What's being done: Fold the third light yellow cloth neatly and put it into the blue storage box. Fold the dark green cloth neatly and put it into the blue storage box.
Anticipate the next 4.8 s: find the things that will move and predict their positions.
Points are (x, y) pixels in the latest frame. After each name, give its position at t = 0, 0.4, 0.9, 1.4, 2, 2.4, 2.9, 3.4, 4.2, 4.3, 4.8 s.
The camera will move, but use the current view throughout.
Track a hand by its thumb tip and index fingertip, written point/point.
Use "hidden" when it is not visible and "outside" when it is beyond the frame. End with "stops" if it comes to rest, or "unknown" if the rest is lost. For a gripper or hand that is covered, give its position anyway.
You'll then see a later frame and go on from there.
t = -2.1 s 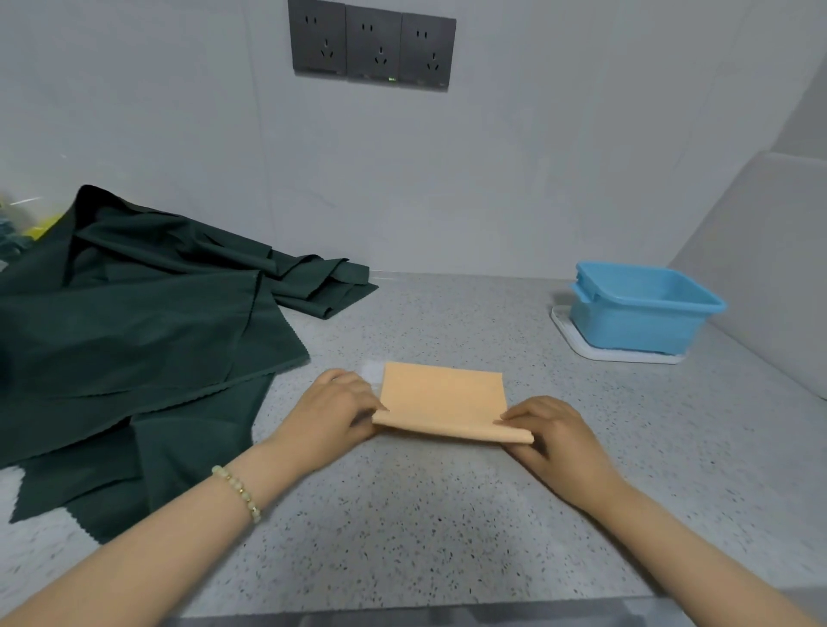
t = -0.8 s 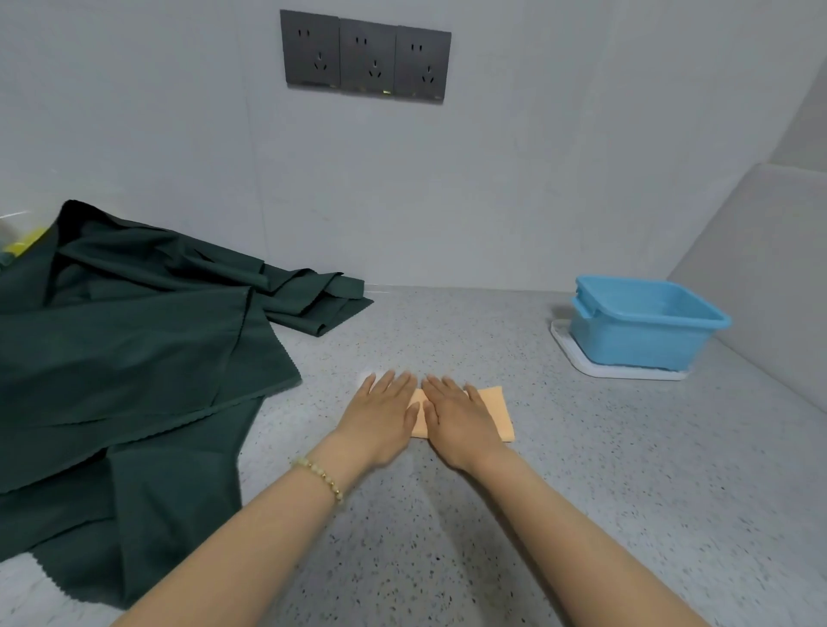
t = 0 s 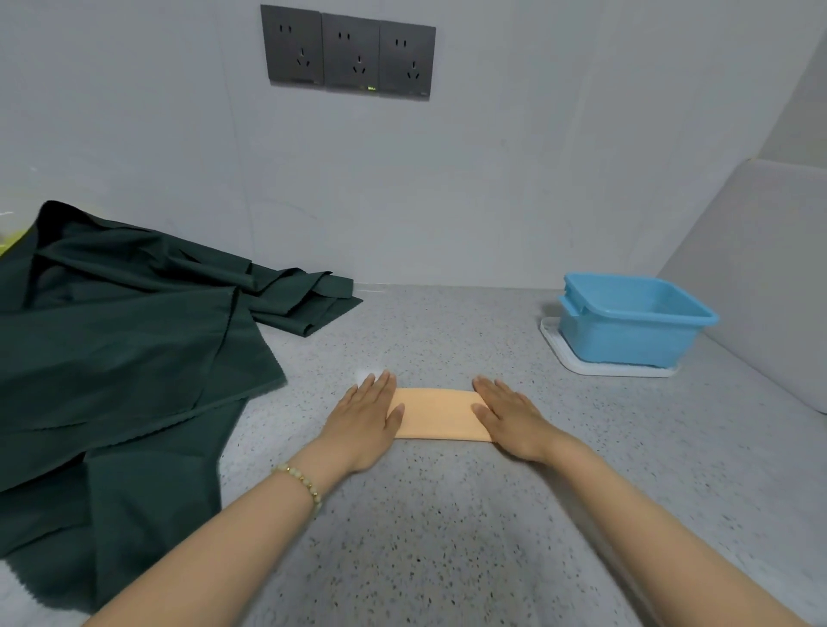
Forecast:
light yellow cloth: (439, 414) (445, 412) (518, 303) (643, 266) (613, 319) (628, 304) stops
dark green cloth: (106, 378) (106, 378) (106, 378) (106, 378) (106, 378) (106, 378) (106, 378) (7, 398) (312, 440) (343, 445) (341, 455)
left hand: (400, 403)/(391, 370) (403, 401)/(396, 375) (482, 299)/(489, 305) (599, 262)/(602, 234) (588, 289)/(588, 292) (604, 282)/(590, 273) (312, 339)/(304, 308) (203, 365)/(207, 348) (421, 363)/(414, 329) (406, 412)/(392, 358) (363, 390)/(370, 381)
right hand: (474, 402)/(477, 377) (473, 406)/(478, 412) (555, 300)/(551, 279) (694, 279)/(688, 262) (645, 304)/(642, 300) (638, 269)/(636, 265) (430, 313)/(426, 310) (257, 367)/(262, 345) (461, 348)/(461, 351) (498, 355)/(502, 354) (462, 410)/(439, 403)

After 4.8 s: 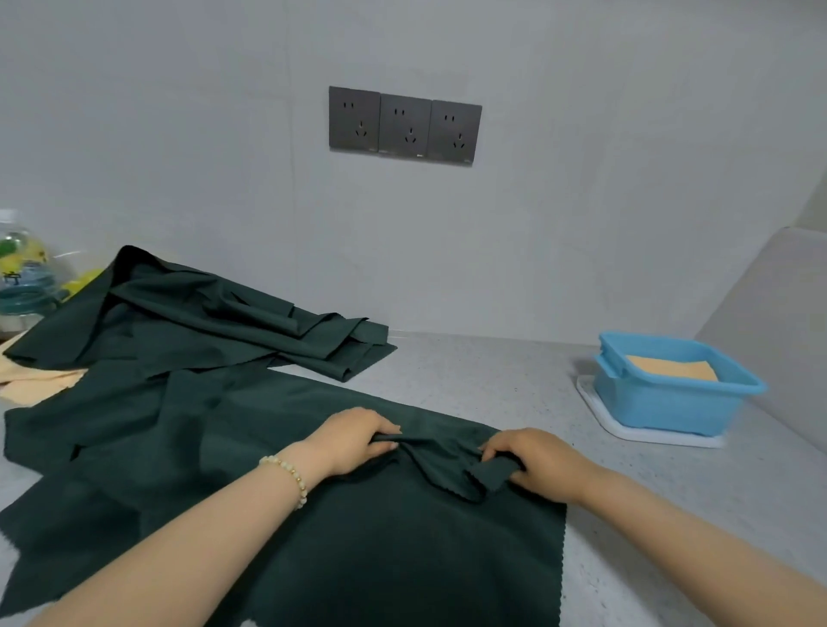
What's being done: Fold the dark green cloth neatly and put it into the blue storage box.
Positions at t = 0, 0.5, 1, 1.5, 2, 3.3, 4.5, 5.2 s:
dark green cloth: (381, 511) (443, 380) (427, 388) (419, 431) (432, 538) (469, 538) (447, 475) (456, 485)
left hand: (401, 442)/(407, 433) (411, 290)/(422, 259) (415, 390)/(406, 364) (429, 468)/(413, 418) (457, 610)/(446, 507) (359, 503)/(345, 491) (363, 434)/(357, 431) (419, 495)/(409, 450)
right hand: (501, 470)/(477, 460) (525, 353)/(531, 340) (453, 408)/(461, 382) (469, 418)/(471, 390) (489, 580)/(473, 510) (579, 508)/(599, 512) (529, 452)/(533, 450) (459, 496)/(462, 454)

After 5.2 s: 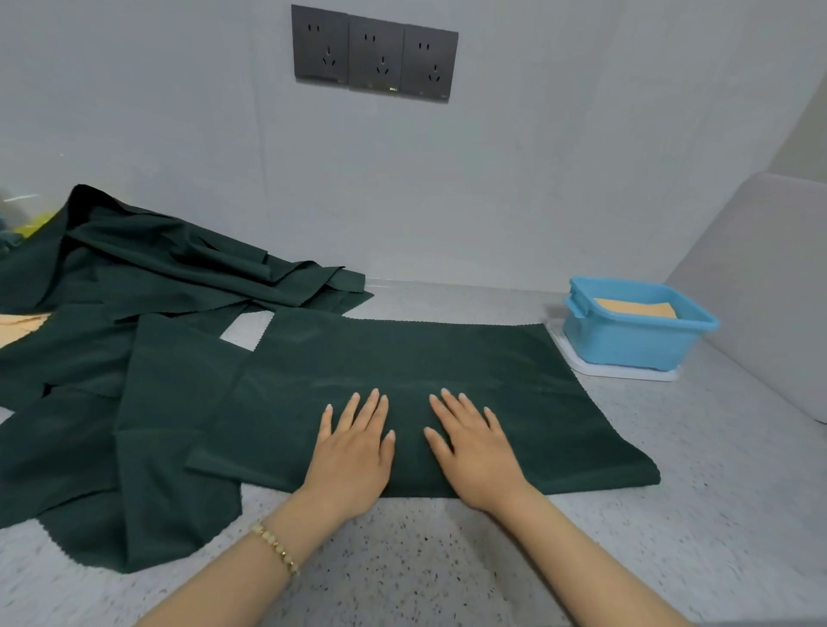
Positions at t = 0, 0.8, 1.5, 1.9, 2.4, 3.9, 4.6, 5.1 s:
dark green cloth: (416, 401) (419, 403) (404, 407) (409, 407) (415, 400) (423, 439) stops
left hand: (390, 425)/(381, 386) (391, 426)/(385, 388) (317, 402)/(302, 369) (362, 344)/(352, 317) (373, 323)/(365, 315) (374, 479)/(385, 455) (390, 490)/(396, 476) (395, 404)/(397, 375)
right hand: (428, 425)/(433, 389) (448, 407)/(451, 377) (419, 422)/(420, 389) (462, 352)/(468, 321) (470, 335)/(479, 332) (469, 497)/(459, 474) (457, 508)/(449, 492) (454, 452)/(439, 455)

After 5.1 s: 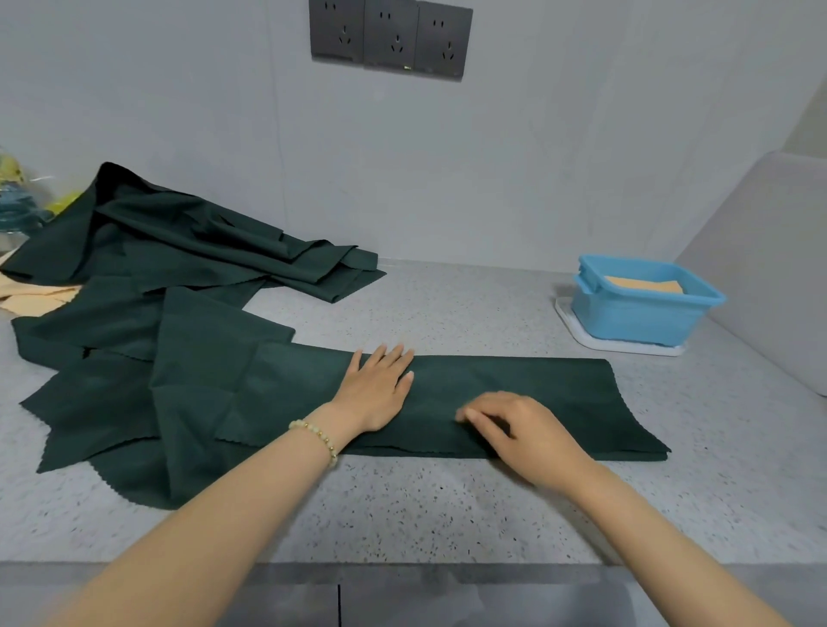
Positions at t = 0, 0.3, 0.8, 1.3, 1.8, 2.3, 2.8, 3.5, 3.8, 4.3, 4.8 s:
dark green cloth: (437, 402) (427, 405) (442, 406) (438, 405) (425, 407) (439, 396) (395, 389) (445, 388) (446, 387) (444, 340) (435, 336)
left hand: (409, 372)/(411, 346) (405, 373)/(408, 345) (404, 372)/(409, 343) (406, 373)/(410, 344) (367, 372)/(367, 341) (360, 351)/(359, 347) (337, 370)/(334, 357) (377, 384)/(405, 368) (391, 390)/(411, 365) (389, 350)/(374, 377) (387, 359)/(379, 387)
right hand: (467, 411)/(452, 415) (423, 370)/(422, 344) (497, 378)/(506, 348) (526, 362)/(536, 338) (435, 382)/(443, 351) (378, 447)/(370, 406) (437, 422)/(422, 419) (518, 421)/(496, 401) (514, 427)/(492, 403) (497, 361)/(509, 391) (495, 368)/(496, 380)

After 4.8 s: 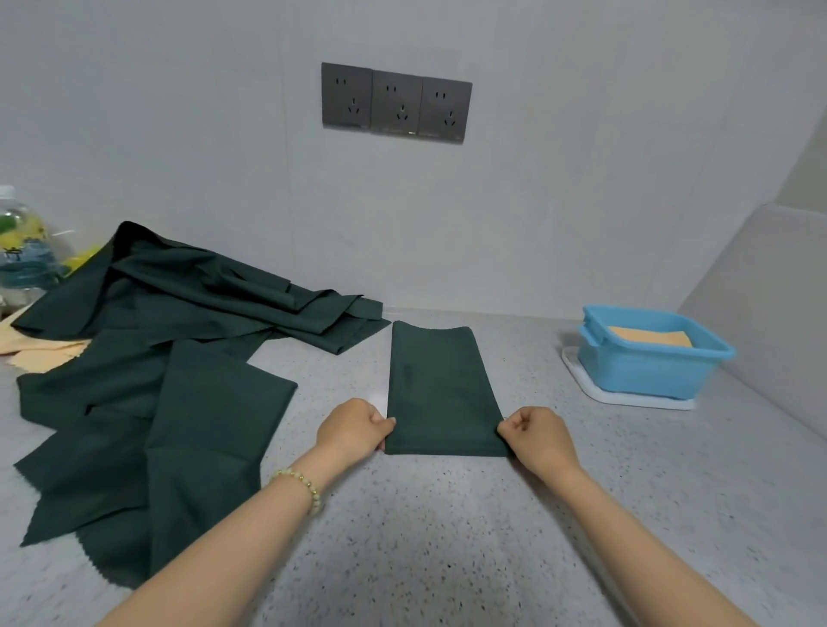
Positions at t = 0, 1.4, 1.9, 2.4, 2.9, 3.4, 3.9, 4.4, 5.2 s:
dark green cloth: (441, 392) (437, 407) (440, 434) (441, 426) (440, 458) (432, 407) (427, 410) (419, 413) (430, 444)
left hand: (392, 416)/(384, 447) (432, 433)/(408, 388) (428, 511)/(427, 436) (384, 476)/(415, 424) (354, 483)/(415, 442) (395, 418)/(363, 432) (387, 417)/(372, 435) (405, 373)/(403, 346) (439, 459)/(407, 395)
right hand: (503, 425)/(505, 438) (464, 426)/(477, 393) (491, 507)/(483, 438) (489, 486)/(477, 425) (484, 501)/(464, 457) (472, 418)/(502, 431) (474, 408)/(494, 424) (432, 376)/(430, 357) (454, 425)/(463, 393)

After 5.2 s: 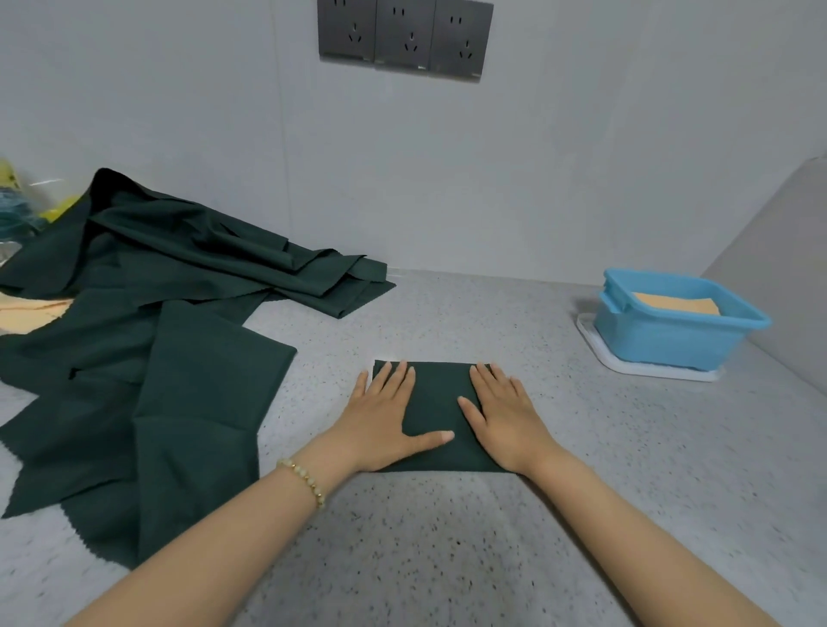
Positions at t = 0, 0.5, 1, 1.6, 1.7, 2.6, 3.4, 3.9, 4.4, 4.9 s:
dark green cloth: (437, 415) (447, 437) (443, 421) (439, 399) (437, 398) (436, 402) (458, 395) (503, 350) (618, 280) (676, 288)
left hand: (448, 432)/(413, 363) (423, 508)/(429, 429) (377, 438)/(390, 415) (386, 402)/(359, 422) (386, 404)/(353, 417) (410, 391)/(405, 356) (423, 386)/(420, 400) (503, 339)/(489, 358) (594, 235)/(577, 240) (643, 273)/(643, 255)
right hand: (463, 396)/(472, 362) (497, 501)/(484, 430) (508, 454)/(500, 433) (492, 401)/(508, 407) (478, 388)/(488, 364) (430, 392)/(432, 361) (498, 386)/(508, 394) (495, 367)/(487, 349) (641, 316)/(637, 316) (724, 291)/(720, 273)

